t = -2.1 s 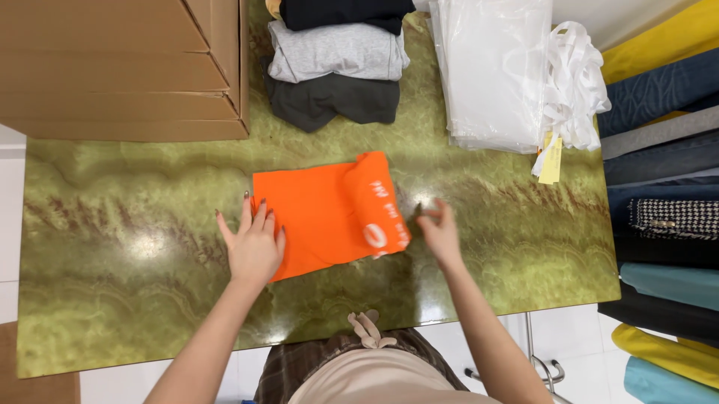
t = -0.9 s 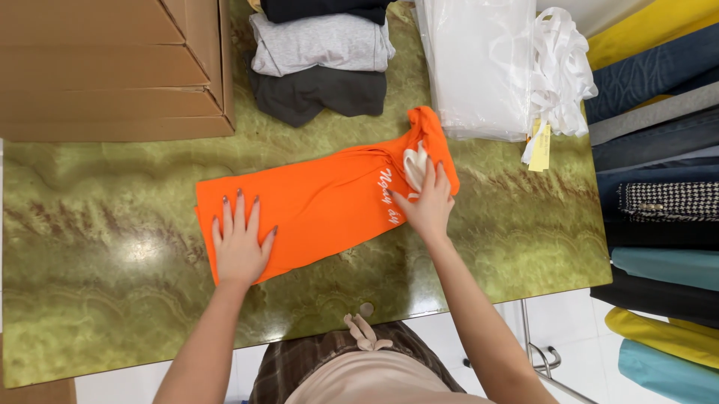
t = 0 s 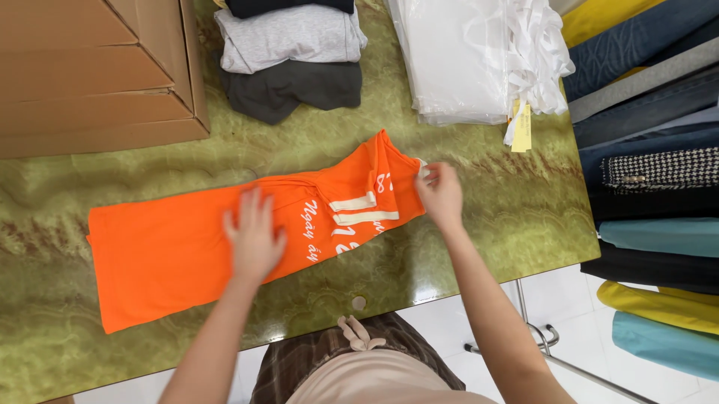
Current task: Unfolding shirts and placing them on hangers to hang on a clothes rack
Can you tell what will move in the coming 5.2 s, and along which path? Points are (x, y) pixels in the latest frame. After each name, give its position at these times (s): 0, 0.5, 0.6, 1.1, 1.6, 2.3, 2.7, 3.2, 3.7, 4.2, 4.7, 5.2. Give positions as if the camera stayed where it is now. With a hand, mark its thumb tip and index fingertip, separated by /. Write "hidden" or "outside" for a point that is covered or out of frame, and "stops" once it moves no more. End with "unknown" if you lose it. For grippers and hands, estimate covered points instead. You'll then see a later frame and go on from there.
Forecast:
orange polo shirt: (264, 230) (257, 231) (251, 227) (267, 217) (319, 204) (357, 206) (356, 203) (359, 230) (362, 233) (369, 245) (383, 236) (389, 232)
left hand: (281, 231)/(270, 198) (320, 191)/(324, 179) (309, 169)/(309, 163) (302, 133)/(290, 134) (300, 117)/(298, 106) (284, 194)/(257, 180) (258, 232)/(242, 232) (248, 247)/(239, 246) (252, 264)/(243, 264) (265, 300)/(247, 291) (373, 172)/(365, 151) (370, 138)/(370, 144)
right hand: (418, 179)/(427, 170) (365, 176)/(370, 181) (364, 141)/(365, 146) (374, 156)/(372, 158) (457, 203)/(453, 203) (386, 250)/(385, 223) (347, 256)/(347, 244) (436, 347)/(432, 342) (416, 284)/(437, 289) (454, 310)/(452, 310) (429, 215)/(440, 190) (454, 208)/(453, 199)

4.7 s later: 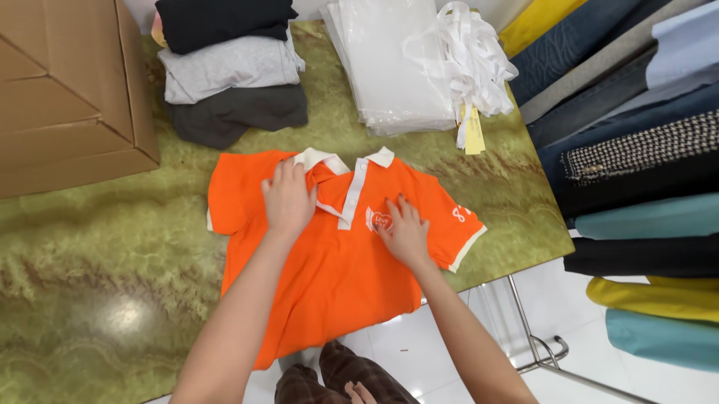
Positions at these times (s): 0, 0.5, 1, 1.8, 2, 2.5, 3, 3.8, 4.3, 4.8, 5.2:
orange polo shirt: (331, 252) (344, 249) (346, 257) (350, 306) (377, 329) outside outside outside outside outside outside
left hand: (313, 189)/(301, 168) (315, 157)/(316, 163) (306, 162)/(304, 165) (331, 256)/(329, 249) (368, 280)/(357, 279) (548, 377)/(540, 371) outside outside outside outside outside
right hand: (380, 227)/(387, 202) (405, 218)/(403, 209) (364, 174)/(357, 142) (440, 244)/(450, 248) (485, 299)/(495, 306) outside outside outside outside outside outside

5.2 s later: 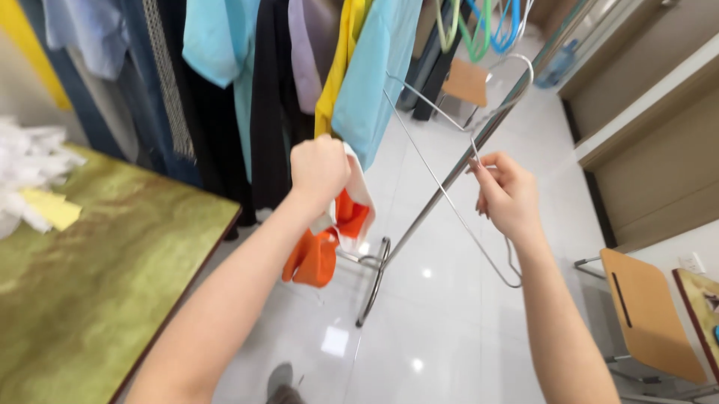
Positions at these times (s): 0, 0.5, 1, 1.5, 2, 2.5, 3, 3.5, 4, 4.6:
orange polo shirt: (328, 230) (323, 303) (305, 299) (304, 275) (292, 281) (289, 281) (307, 267) (302, 262) (295, 279) (273, 282)
silver wire hanger: (461, 174) (480, 272) (457, 279) (442, 252) (440, 242) (371, 242) (371, 230) (364, 208) (352, 210) (290, 225)
left hand: (337, 155)/(334, 159) (307, 207)/(309, 211) (292, 215)/(296, 223) (282, 199)/(286, 205) (271, 198)/(266, 207) (309, 202)/(300, 209) (374, 219)/(353, 211) (358, 197)/(349, 191) (349, 201)/(344, 202) (282, 221)/(283, 220)
right hand: (476, 168)/(470, 168) (517, 277)/(499, 278) (500, 276)/(480, 278) (485, 253)/(466, 257) (480, 244)/(462, 249) (407, 242)/(396, 240) (397, 229)/(389, 229) (437, 220)/(429, 213) (358, 255)/(367, 228) (394, 233)/(392, 235)

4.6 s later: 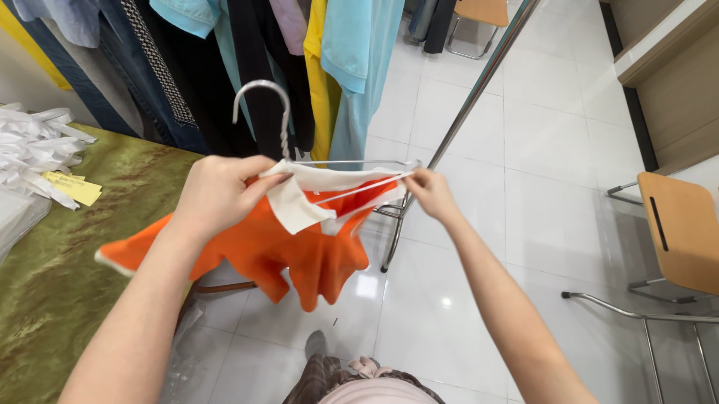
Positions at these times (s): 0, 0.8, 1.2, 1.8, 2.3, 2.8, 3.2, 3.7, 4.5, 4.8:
orange polo shirt: (286, 238) (310, 240) (328, 237) (345, 225) (403, 238) (380, 247) (400, 223) (372, 137) (338, 48) (333, 52)
silver wire hanger: (290, 180) (317, 189) (332, 185) (359, 174) (404, 167) (390, 164) (418, 145) (384, 27) outside outside
left hand: (280, 177)/(282, 175) (316, 189)/(311, 189) (329, 183)/(324, 187) (314, 170)/(311, 169) (396, 194)/(381, 202) (388, 185)/(384, 203) (397, 159)/(387, 179) (378, 37)/(361, 56) outside/(313, 9) (319, 7)/(305, 24)
right hand: (405, 178)/(404, 181) (406, 162)/(404, 168) (387, 189)/(386, 190) (425, 190)/(445, 202) (429, 209)/(422, 212) (384, 235)/(382, 226) (501, 123)/(493, 122) outside outside outside

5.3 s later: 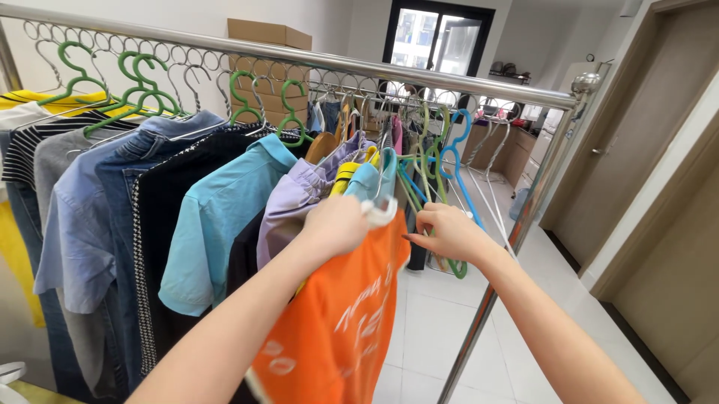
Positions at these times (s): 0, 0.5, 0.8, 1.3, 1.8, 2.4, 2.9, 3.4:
orange polo shirt: (343, 309) (364, 281) (365, 287) (375, 286) (366, 306) (367, 319) (367, 319) hidden
silver wire hanger: (371, 208) (397, 158) (399, 156) (398, 156) (396, 175) hidden hidden hidden
bunch of empty plastic hangers: (444, 196) (451, 197) (446, 195) (445, 196) (441, 190) (427, 248) hidden hidden
left hand: (366, 219)/(353, 225) (404, 170)/(395, 173) (403, 170)/(394, 179) (400, 176)/(398, 183) (392, 202)/(382, 195) outside/(287, 393) outside unknown
right hand: (410, 239)/(424, 236) (413, 241)/(422, 238) (409, 241)/(417, 239) (410, 242)/(418, 240) (402, 256)/(411, 249) (354, 390)/(361, 349) outside outside

